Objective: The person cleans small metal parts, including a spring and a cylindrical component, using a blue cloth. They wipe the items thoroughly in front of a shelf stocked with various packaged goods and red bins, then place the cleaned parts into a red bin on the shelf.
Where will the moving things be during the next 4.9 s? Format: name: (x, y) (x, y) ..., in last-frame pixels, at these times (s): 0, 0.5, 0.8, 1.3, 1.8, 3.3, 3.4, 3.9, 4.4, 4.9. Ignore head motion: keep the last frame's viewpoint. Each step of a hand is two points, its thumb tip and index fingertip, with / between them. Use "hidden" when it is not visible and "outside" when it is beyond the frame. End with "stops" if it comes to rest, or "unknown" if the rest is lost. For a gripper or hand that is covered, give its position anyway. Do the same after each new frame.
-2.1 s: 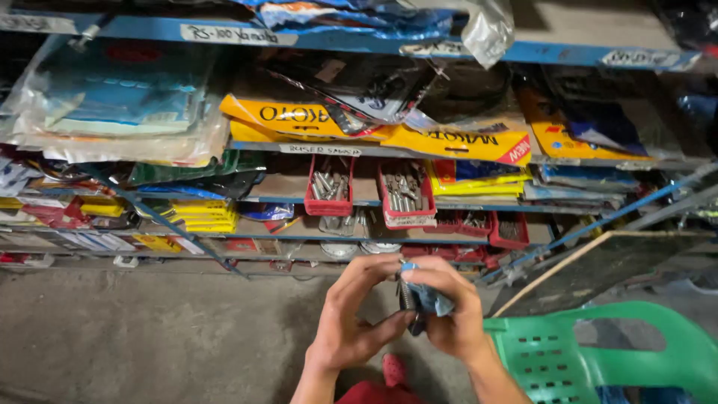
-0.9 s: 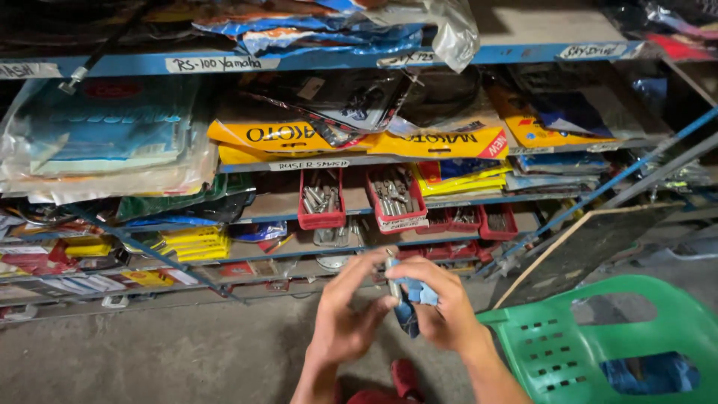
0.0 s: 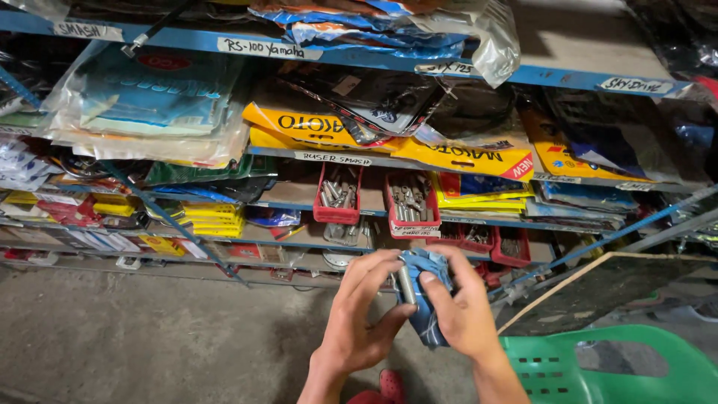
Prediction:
silver metal spring: (406, 284) (406, 292) (416, 295) (413, 281) (409, 291) (400, 273) (401, 274) (392, 279) (418, 288) (418, 273)
blue cloth: (425, 294) (426, 308) (433, 314) (430, 325) (427, 304) (428, 309) (426, 310) (430, 316) (438, 297) (435, 304)
left hand: (414, 309)/(400, 264) (410, 313)/(400, 267) (420, 313)/(414, 270) (407, 311)/(412, 266) (415, 311)/(407, 267) (411, 307)/(392, 256) (409, 308)/(399, 257) (397, 307)/(393, 261) (420, 312)/(420, 268) (418, 302)/(417, 260)
right hand: (427, 280)/(423, 254) (426, 299)/(420, 275) (433, 300)/(422, 277) (427, 319)/(416, 294) (421, 288)/(412, 271) (415, 293)/(401, 286) (417, 300)/(403, 287) (429, 300)/(416, 285) (436, 292)/(439, 264) (430, 301)/(424, 282)

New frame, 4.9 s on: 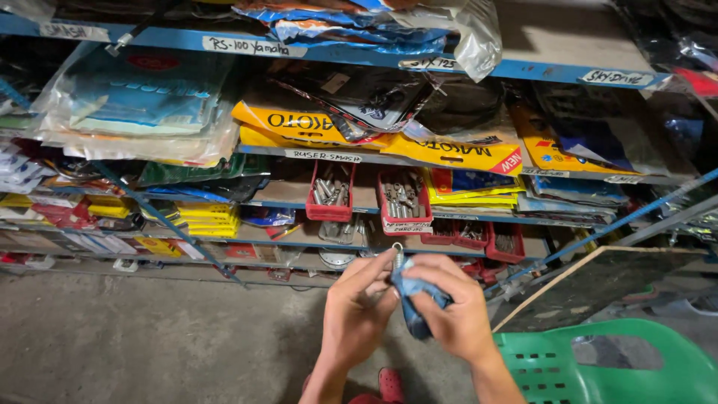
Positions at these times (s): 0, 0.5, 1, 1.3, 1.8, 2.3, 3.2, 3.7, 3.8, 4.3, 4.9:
silver metal spring: (398, 267) (397, 281) (385, 280) (390, 267) (395, 263) (382, 256) (378, 249) (380, 260) (369, 244) (385, 258) (374, 244)
blue cloth: (416, 297) (416, 291) (404, 294) (406, 297) (409, 289) (398, 285) (391, 282) (390, 261) (383, 275) (399, 265) (390, 273)
left hand: (399, 296)/(397, 253) (395, 306)/(401, 259) (382, 301)/(387, 258) (386, 295)/(387, 254) (393, 293)/(392, 252) (379, 287)/(381, 246) (374, 281)/(375, 240) (379, 282)/(378, 241) (372, 270)/(362, 232) (386, 279)/(382, 243) (372, 273)/(365, 233)
right hand: (411, 295)/(405, 276) (415, 285)/(408, 262) (404, 288)/(398, 268) (400, 289)/(397, 272) (407, 281)/(403, 263) (398, 276)/(391, 259) (392, 273)/(383, 261) (396, 253)/(385, 236) (384, 265)/(374, 251) (402, 257)/(392, 240) (391, 263)/(382, 251)

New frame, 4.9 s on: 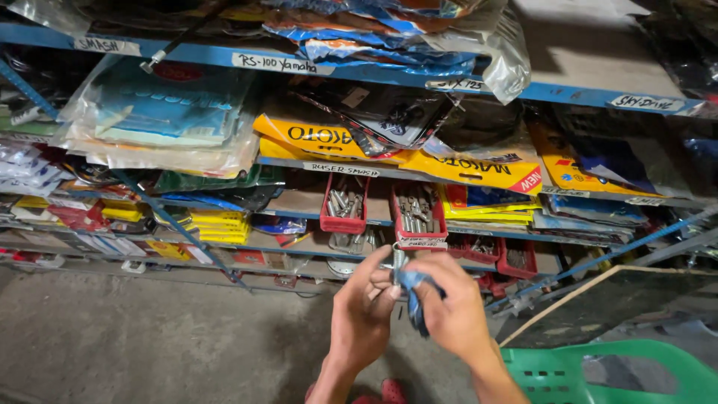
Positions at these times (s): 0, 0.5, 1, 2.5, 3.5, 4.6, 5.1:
silver metal spring: (398, 264) (405, 281) (393, 271) (403, 289) (416, 312) (388, 293) (397, 292)
blue cloth: (414, 294) (415, 288) (410, 304) (423, 305) (433, 316) (428, 303) (412, 299)
left hand: (396, 293)/(390, 252) (398, 296)/(404, 257) (392, 292)/(394, 254) (407, 315)/(401, 267) (419, 340)/(417, 290) (395, 318)/(389, 272) (401, 312)/(396, 270)
right hand: (415, 283)/(407, 271) (417, 281)/(405, 264) (411, 299)/(400, 284) (418, 296)/(417, 277) (428, 306)/(424, 285) (434, 296)/(430, 276) (413, 300)/(405, 274)

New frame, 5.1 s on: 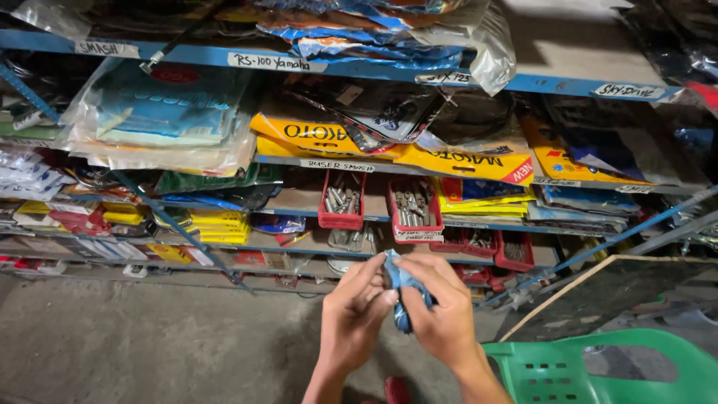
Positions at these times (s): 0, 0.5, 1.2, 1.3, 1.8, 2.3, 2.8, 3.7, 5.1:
silver metal spring: (389, 281) (384, 268) (381, 269) (385, 273) (369, 253) (374, 240) (408, 270) (417, 262) (387, 259)
blue cloth: (404, 287) (401, 297) (399, 289) (400, 281) (382, 276) (386, 267) (424, 271) (441, 301) (395, 290)
left hand: (394, 300)/(388, 260) (385, 295)/(382, 258) (384, 290)/(376, 252) (387, 292)/(385, 256) (369, 275)/(364, 243) (373, 261)/(372, 231) (404, 290)/(415, 249) (420, 301)/(417, 255) (388, 296)/(383, 246)
right hand: (406, 288)/(397, 263) (401, 300)/(391, 279) (396, 287)/(389, 268) (402, 278)/(394, 260) (392, 291)/(374, 266) (386, 271)/(377, 244) (420, 274)/(420, 245) (445, 295)/(421, 275) (404, 296)/(383, 264)

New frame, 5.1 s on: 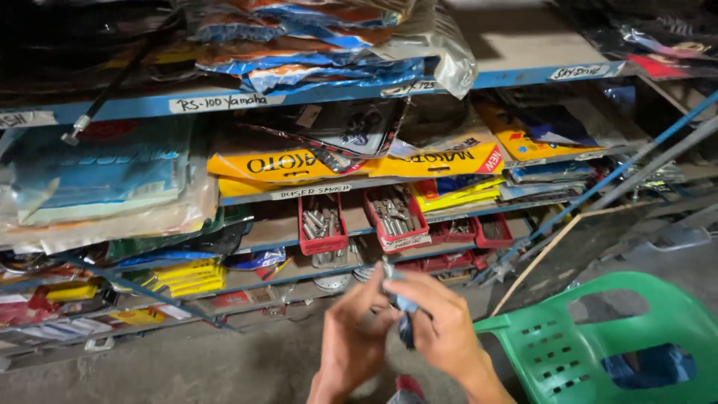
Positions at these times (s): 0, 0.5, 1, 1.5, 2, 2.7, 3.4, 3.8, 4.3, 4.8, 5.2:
silver metal spring: (389, 278) (408, 281) (435, 283) (404, 282) (402, 285) (400, 287) (406, 288) (404, 287) stops
blue cloth: (405, 309) (431, 300) (454, 284) (434, 304) (427, 293) (426, 298) (430, 316) (429, 307) (428, 300) (429, 285) (426, 288)
left hand: (399, 316)/(383, 267) (418, 310)/(402, 265) (446, 311)/(431, 266) (414, 313)/(400, 269) (414, 313)/(398, 271) (407, 315)/(402, 274) (408, 318)/(404, 282) (410, 317)/(401, 281) (410, 306)/(404, 273) (409, 308)/(406, 275) (410, 308)/(404, 267)
right hand: (415, 312)/(388, 286) (430, 301)/(414, 273) (455, 285)/(441, 268) (437, 309)/(416, 292) (431, 295)/(411, 277) (424, 299)/(408, 281) (427, 322)/(412, 301) (425, 308)/(412, 288) (424, 306)/(409, 286) (421, 288)/(416, 267) (423, 290)/(413, 269)

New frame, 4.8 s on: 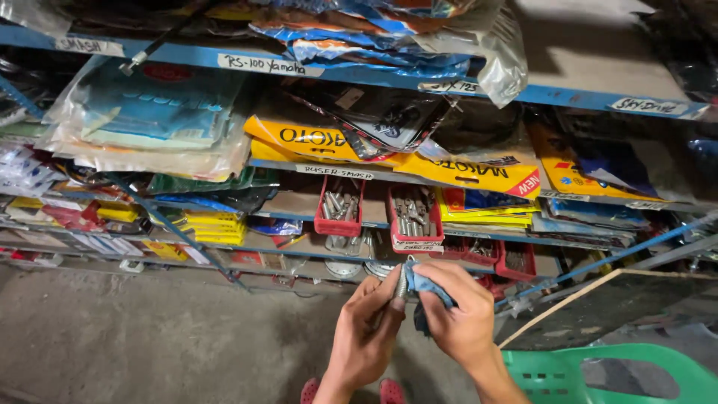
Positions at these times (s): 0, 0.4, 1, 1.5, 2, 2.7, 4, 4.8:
blue cloth: (426, 290) (422, 292) (424, 309) (420, 302) (427, 296) (426, 289) (420, 301) (427, 290)
left hand: (401, 307)/(407, 274) (400, 306)/(405, 264) (399, 310)/(411, 270) (396, 304)/(402, 269) (404, 314)/(414, 287) (395, 308)/(399, 275) (404, 305)/(407, 275) (413, 306)/(418, 274)
right hand: (417, 290)/(418, 269) (419, 293)/(414, 270) (414, 312)/(409, 290) (421, 305)/(409, 283) (425, 293)/(418, 272) (423, 288)/(414, 267) (421, 309)/(408, 282) (426, 299)/(421, 271)

